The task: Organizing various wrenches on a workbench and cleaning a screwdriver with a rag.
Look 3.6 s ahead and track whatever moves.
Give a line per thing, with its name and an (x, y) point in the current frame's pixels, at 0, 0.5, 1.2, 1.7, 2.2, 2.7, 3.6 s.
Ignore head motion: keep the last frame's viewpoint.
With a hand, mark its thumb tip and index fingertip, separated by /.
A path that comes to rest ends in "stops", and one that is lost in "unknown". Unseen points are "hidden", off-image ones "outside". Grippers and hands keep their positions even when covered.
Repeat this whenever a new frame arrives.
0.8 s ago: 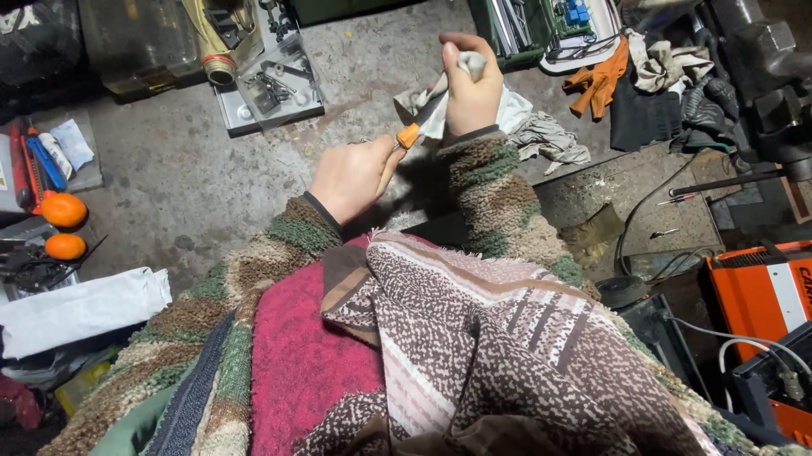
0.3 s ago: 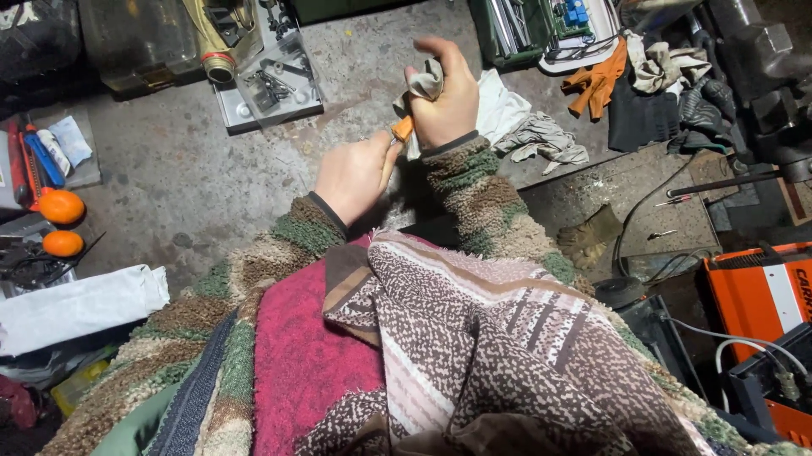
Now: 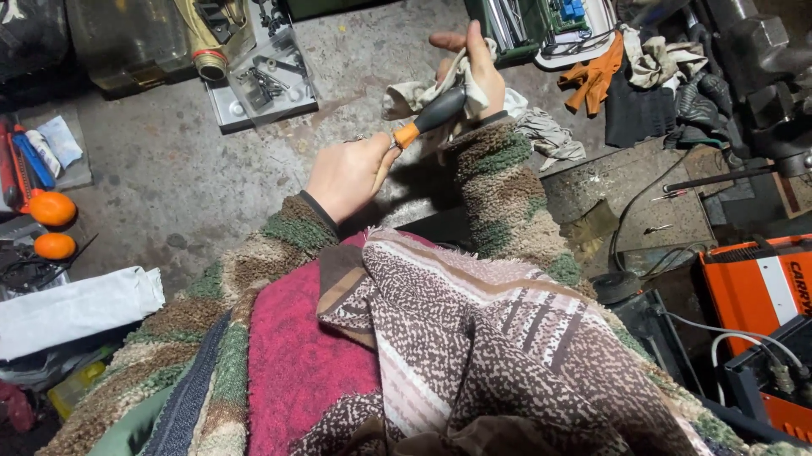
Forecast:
black and orange screwdriver: (414, 129) (398, 123) (401, 125) (402, 117) (371, 77) (292, 87) (136, 77)
off-white cleaning rag: (438, 92) (426, 78) (427, 83) (423, 67) (341, 101) (325, 116) (268, 175)
left hand: (395, 150)/(379, 156) (382, 142)/(369, 143) (386, 142)/(372, 147) (393, 136)/(381, 164) (365, 133)/(370, 134) (251, 96)/(245, 64) (106, 52)/outside
right hand: (476, 25)/(434, 35) (434, 37)/(427, 27) (450, 24)/(429, 23) (467, 11)/(430, 6) (358, 88)/(353, 74) (286, 110)/(289, 98) (236, 147)/(266, 168)

